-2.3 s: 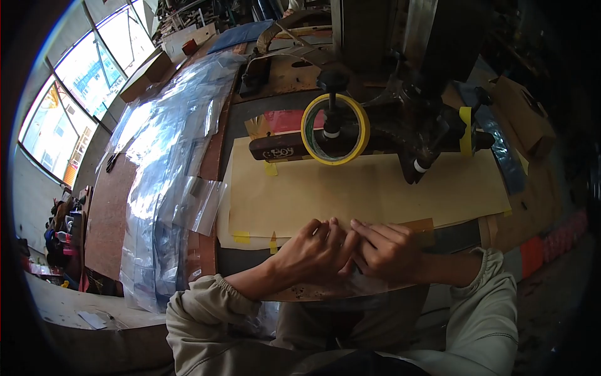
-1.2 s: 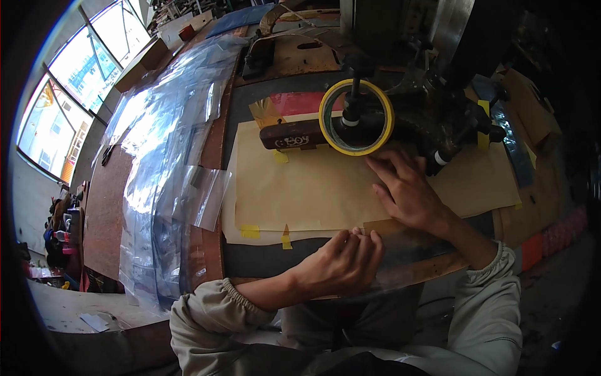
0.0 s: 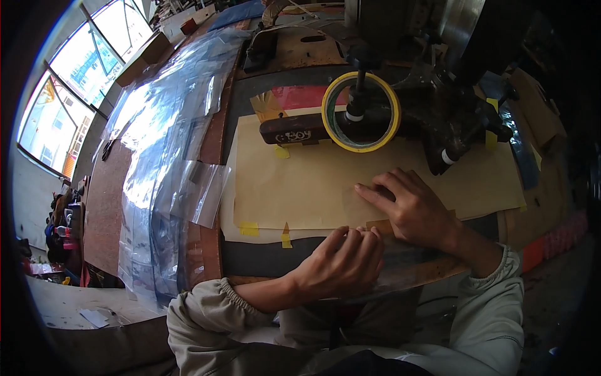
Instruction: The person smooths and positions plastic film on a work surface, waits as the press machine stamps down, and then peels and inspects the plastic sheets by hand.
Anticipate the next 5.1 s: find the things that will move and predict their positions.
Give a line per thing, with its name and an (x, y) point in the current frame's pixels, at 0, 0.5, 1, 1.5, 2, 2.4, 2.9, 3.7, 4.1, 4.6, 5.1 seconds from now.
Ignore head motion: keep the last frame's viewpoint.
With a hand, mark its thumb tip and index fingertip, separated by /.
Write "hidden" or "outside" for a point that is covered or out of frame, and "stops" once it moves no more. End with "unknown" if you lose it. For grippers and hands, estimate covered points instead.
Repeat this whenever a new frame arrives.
clear plastic film sheet: (385, 243) (383, 244) (386, 241) (382, 219) (375, 219) (374, 215) (377, 215) stops
left hand: (373, 259)/(370, 233) (376, 261)/(369, 227) (374, 260)/(368, 222) (370, 223)/(362, 182) (370, 199)/(357, 172) (367, 203)/(356, 168) (372, 205)/(357, 161) stops
right hand: (381, 216)/(364, 188) (386, 218)/(388, 199) (388, 227)/(399, 208) (373, 222)/(388, 185) (374, 194)/(384, 162) (376, 190)/(387, 162) (385, 189)/(390, 162) (387, 188)/(392, 163) stops

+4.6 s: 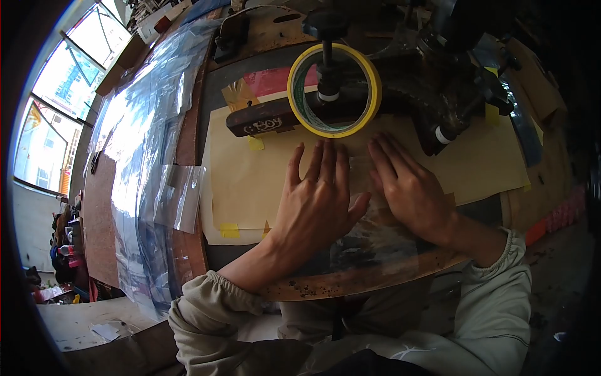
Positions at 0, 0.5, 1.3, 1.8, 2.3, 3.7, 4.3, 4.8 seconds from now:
clear plastic film sheet: (368, 204) (368, 204) (368, 204) (367, 203) (367, 208) (368, 219) stops

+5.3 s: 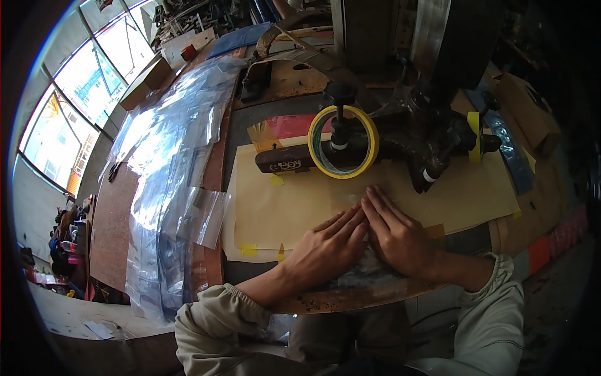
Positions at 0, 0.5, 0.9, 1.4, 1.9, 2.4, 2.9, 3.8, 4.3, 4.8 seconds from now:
clear plastic film sheet: (367, 245) (366, 246) (361, 243) (362, 246) (357, 240) (355, 252) (359, 260) (399, 300) (371, 279) (363, 261)
left hand: (359, 241)/(363, 219) (358, 241)/(358, 218) (348, 230)/(338, 197) (348, 228)/(348, 209) (346, 248)/(340, 226) (342, 244)/(338, 236) (343, 232)/(338, 230) (367, 342)/(373, 313) (354, 296)/(350, 284) (348, 285)/(343, 266)
right hand: (379, 228)/(371, 199) (371, 227)/(362, 196) (370, 226)/(358, 194) (366, 236)/(351, 204) (367, 261)/(361, 232) (368, 268)/(359, 231) (378, 287)/(381, 252) (481, 243)/(463, 238) (353, 262)/(371, 223) (342, 236)/(356, 201)

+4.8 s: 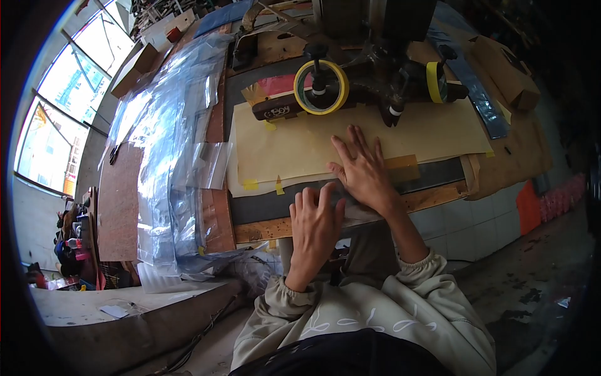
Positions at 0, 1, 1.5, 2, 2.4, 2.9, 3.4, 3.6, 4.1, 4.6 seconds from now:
left hand: (336, 203)/(331, 186) (335, 170)/(328, 151) (333, 167)/(325, 149) (333, 164)/(325, 147) (333, 163)/(325, 144) (336, 162)/(323, 145) (343, 170)/(335, 150) (343, 169)/(338, 152) unknown
right hand: (328, 165)/(337, 136) (332, 148)/(338, 123) (331, 144)/(337, 120) unknown

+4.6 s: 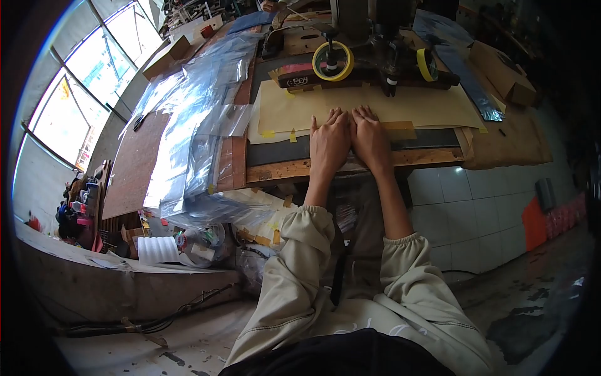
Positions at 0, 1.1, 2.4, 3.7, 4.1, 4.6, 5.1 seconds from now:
clear plastic film sheet: (350, 141) (351, 140) (350, 140) (363, 145) stops
left hand: (348, 121)/(345, 112) (347, 123)/(345, 111) (342, 122)/(330, 107) (342, 144)/(344, 140) (342, 147)/(345, 144) stops
right hand: (353, 120)/(356, 109) (352, 119)/(356, 109) (359, 118)/(362, 110) (367, 120)/(368, 116) (354, 102)/(345, 90) (355, 103)/(346, 95) (358, 110)/(346, 100)

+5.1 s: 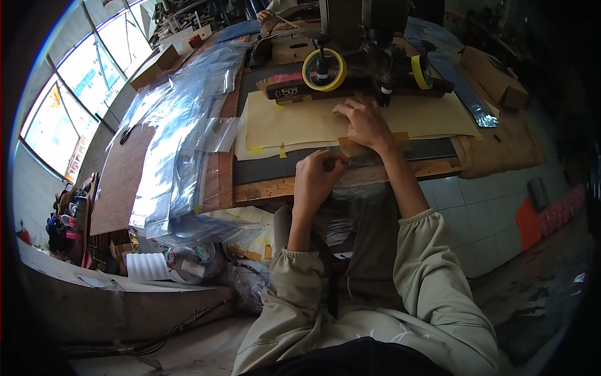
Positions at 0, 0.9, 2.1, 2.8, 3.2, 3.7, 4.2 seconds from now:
clear plastic film sheet: (357, 159) (350, 161) (352, 150) (348, 139) (346, 136) stops
left hand: (339, 164)/(341, 160) (325, 159)/(317, 147) (335, 152)/(324, 132) (329, 131)/(321, 113) (326, 130)/(319, 113) (327, 129)/(319, 113) (329, 124)/(322, 107)
right hand: (351, 121)/(338, 111) (349, 139)/(326, 121) (362, 133)/(358, 119) (355, 115)/(352, 107) (356, 117)/(351, 104) (356, 118)/(349, 104) (353, 115)/(348, 103)

